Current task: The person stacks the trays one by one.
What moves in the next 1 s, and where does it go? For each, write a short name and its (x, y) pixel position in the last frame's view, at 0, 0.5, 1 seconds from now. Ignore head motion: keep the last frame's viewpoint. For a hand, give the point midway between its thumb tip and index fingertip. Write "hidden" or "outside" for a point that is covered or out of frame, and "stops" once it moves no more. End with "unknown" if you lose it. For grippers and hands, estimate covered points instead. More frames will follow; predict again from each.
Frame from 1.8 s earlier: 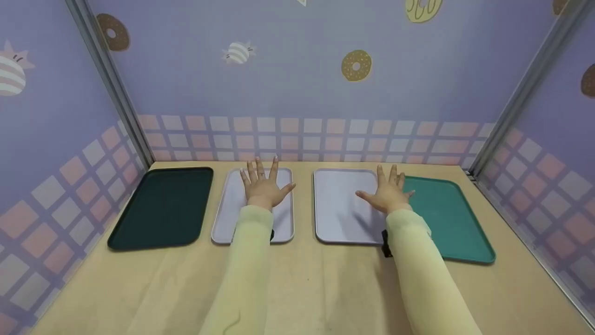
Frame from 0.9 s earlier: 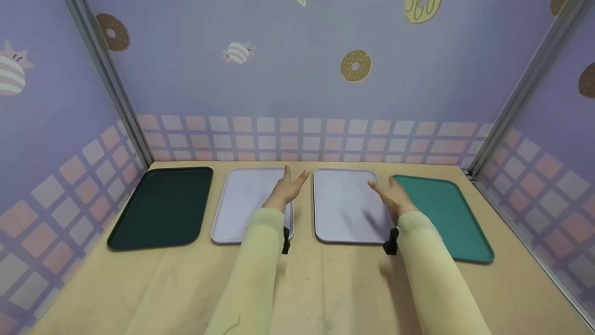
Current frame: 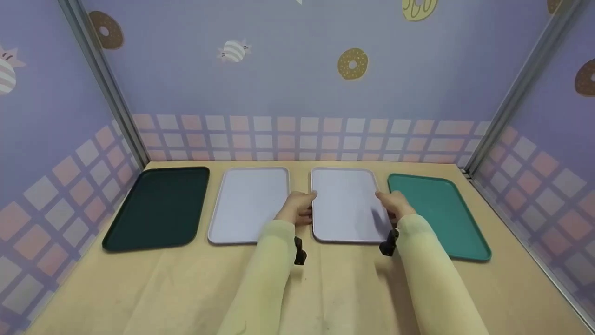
lavender tray: (349, 205) (347, 209) (347, 221)
left hand: (310, 192) (305, 207) (302, 215)
right hand: (377, 193) (381, 208) (383, 219)

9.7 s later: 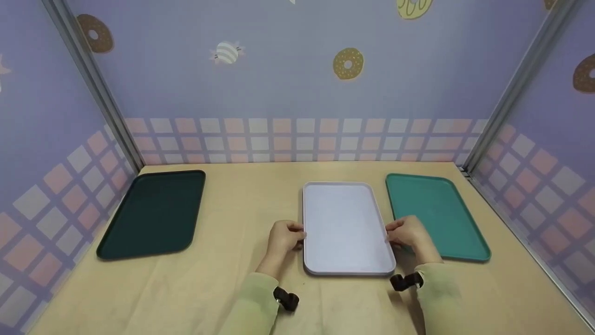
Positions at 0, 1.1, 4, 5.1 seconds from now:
lavender tray: (346, 227) (346, 228) (338, 237) (338, 237)
teal tray: (436, 216) (436, 216) hidden (395, 197)

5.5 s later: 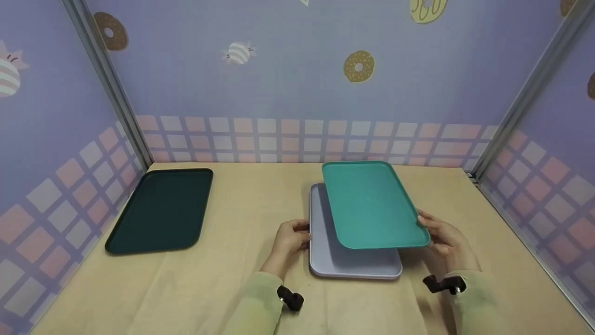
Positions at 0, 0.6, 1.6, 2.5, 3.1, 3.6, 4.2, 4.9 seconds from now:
teal tray: (373, 204) (356, 208) (355, 222) (353, 226) stops
left hand: (308, 226) (308, 208) (310, 220) (307, 223) stops
right hand: (412, 210) (396, 213) (390, 220) (387, 226) stops

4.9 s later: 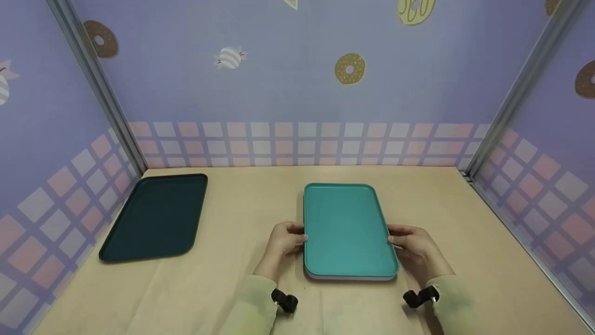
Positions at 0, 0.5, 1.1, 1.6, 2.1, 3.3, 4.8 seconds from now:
dark green tray: (157, 217) (157, 217) (157, 217) (157, 217) (159, 216) (191, 215) (201, 209)
left hand: (303, 228) (303, 228) (276, 220) (197, 204) (118, 223) (150, 229) (159, 221)

